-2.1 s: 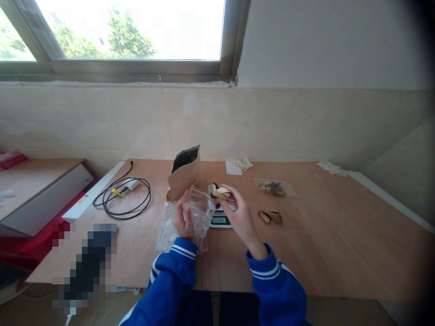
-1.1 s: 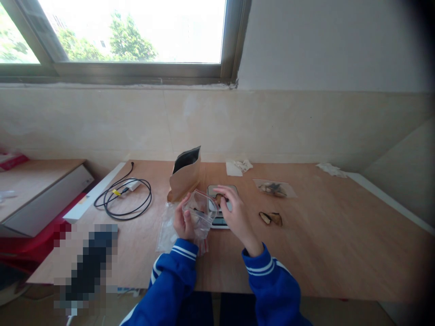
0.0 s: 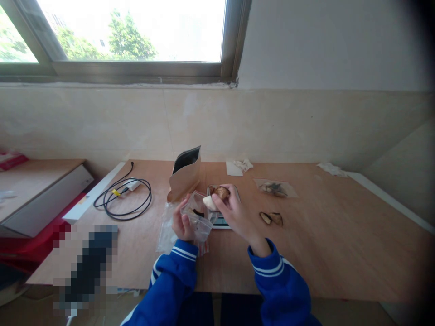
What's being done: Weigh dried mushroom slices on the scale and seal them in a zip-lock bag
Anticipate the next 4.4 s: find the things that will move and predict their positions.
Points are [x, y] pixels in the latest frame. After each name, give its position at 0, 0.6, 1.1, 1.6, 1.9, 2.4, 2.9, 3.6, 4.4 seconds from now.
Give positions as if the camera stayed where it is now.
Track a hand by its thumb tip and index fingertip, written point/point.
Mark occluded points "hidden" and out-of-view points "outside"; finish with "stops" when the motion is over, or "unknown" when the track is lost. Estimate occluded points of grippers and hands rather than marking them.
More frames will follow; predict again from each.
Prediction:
clear zip-lock bag: [198, 217] [199, 220] [199, 220] [197, 216] [196, 215] [220, 223] [225, 232] stops
handful of pale dried mushroom slices: [198, 216] [197, 215] [197, 216] [193, 214] [192, 215] [214, 231] [221, 237] stops
handful of brown and white mushroom slices: [217, 197] [209, 204] [208, 206] [201, 223] [200, 225] [232, 232] [244, 242] stops
left hand: [184, 216]/[185, 202] [184, 218]/[186, 204] [184, 218]/[187, 204] [178, 214]/[182, 202] [177, 217]/[180, 203] [192, 217]/[188, 205] [195, 219]/[198, 220] [206, 222]/[205, 216] [203, 225]/[202, 223]
right hand: [215, 196]/[217, 190] [203, 207]/[205, 204] [203, 208]/[204, 202] [210, 201]/[210, 194] [202, 222]/[215, 205] [242, 219]/[237, 211] [253, 220]/[242, 209] [251, 222]/[249, 223] [254, 225]/[249, 223]

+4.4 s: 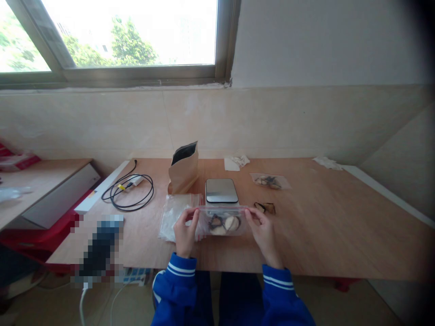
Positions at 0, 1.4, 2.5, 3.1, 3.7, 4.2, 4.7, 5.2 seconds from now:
left hand: [199, 212]/[199, 211] [202, 214]/[202, 214] [205, 216]/[207, 213] [209, 217]/[210, 213] [208, 217]/[211, 214] [214, 221]/[213, 217] [215, 222]/[214, 216] [218, 223]/[218, 219]
right hand: [246, 211]/[243, 211] [240, 213]/[236, 212] [235, 215]/[234, 215] [230, 218]/[228, 216] [230, 218]/[229, 218] [226, 220]/[224, 220] [226, 220]/[224, 219] [222, 222]/[221, 219]

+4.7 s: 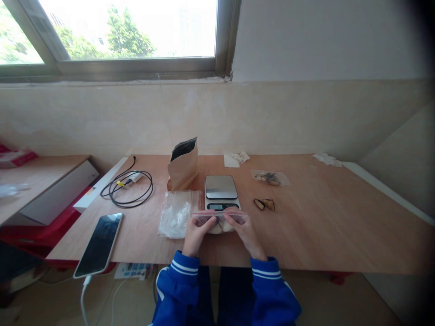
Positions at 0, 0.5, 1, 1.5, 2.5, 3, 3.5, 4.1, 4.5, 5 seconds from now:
clear zip-lock bag: [220, 221] [219, 221] [219, 220] [219, 222] [221, 221] [220, 223] [219, 225] [266, 198] [271, 194] [277, 189]
handful of pale dried mushroom slices: hidden hidden hidden hidden hidden [216, 228] [212, 231] [256, 201] [261, 198] [266, 194]
handful of brown and white mushroom slices: hidden hidden hidden hidden hidden [227, 227] [228, 229] [276, 207] [278, 203] [281, 197]
left hand: [214, 218]/[213, 212] [218, 219]/[217, 215] [218, 218]/[218, 216] [215, 216]/[215, 215] [217, 217]/[218, 216] [214, 215]/[215, 215] [204, 210]/[211, 215] [204, 211]/[216, 211] [191, 210]/[197, 212] [166, 197]/[163, 193]
right hand: [225, 216]/[223, 215] [222, 218]/[221, 216] [221, 215]/[222, 217] [221, 219]/[220, 216] [221, 216]/[221, 218] [223, 215]/[221, 219] [235, 210]/[220, 217] [296, 187]/[281, 196] unknown

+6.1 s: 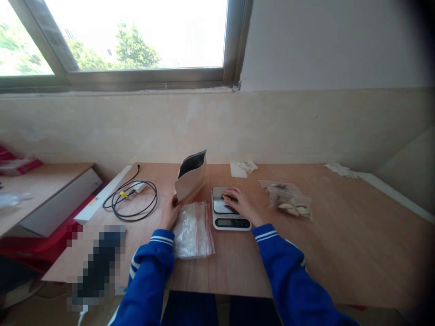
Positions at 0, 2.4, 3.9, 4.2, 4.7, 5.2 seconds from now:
brown kraft paper pouch: [191, 179] [200, 202] [191, 179] stops
small bunch of brown dried mushroom slices: hidden hidden [253, 212] [245, 204] [240, 202] [237, 203]
right hand: [225, 198]/[223, 192] [191, 211]/[186, 205] [262, 217]/[259, 211] [252, 208]/[248, 203] [245, 209]/[238, 204] [240, 207]/[235, 196]

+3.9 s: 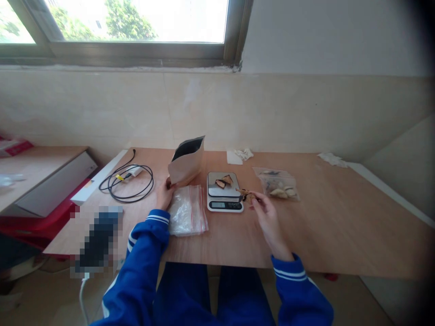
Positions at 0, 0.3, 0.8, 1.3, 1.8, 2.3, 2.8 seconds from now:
small bunch of brown dried mushroom slices: [245, 195] [238, 188] [233, 187] stops
right hand: [253, 199]/[250, 194] [245, 191]/[241, 187] [238, 193]/[232, 189] [233, 191]/[229, 180] [241, 193]/[233, 188] [246, 204]/[239, 201] [245, 215]/[235, 211]

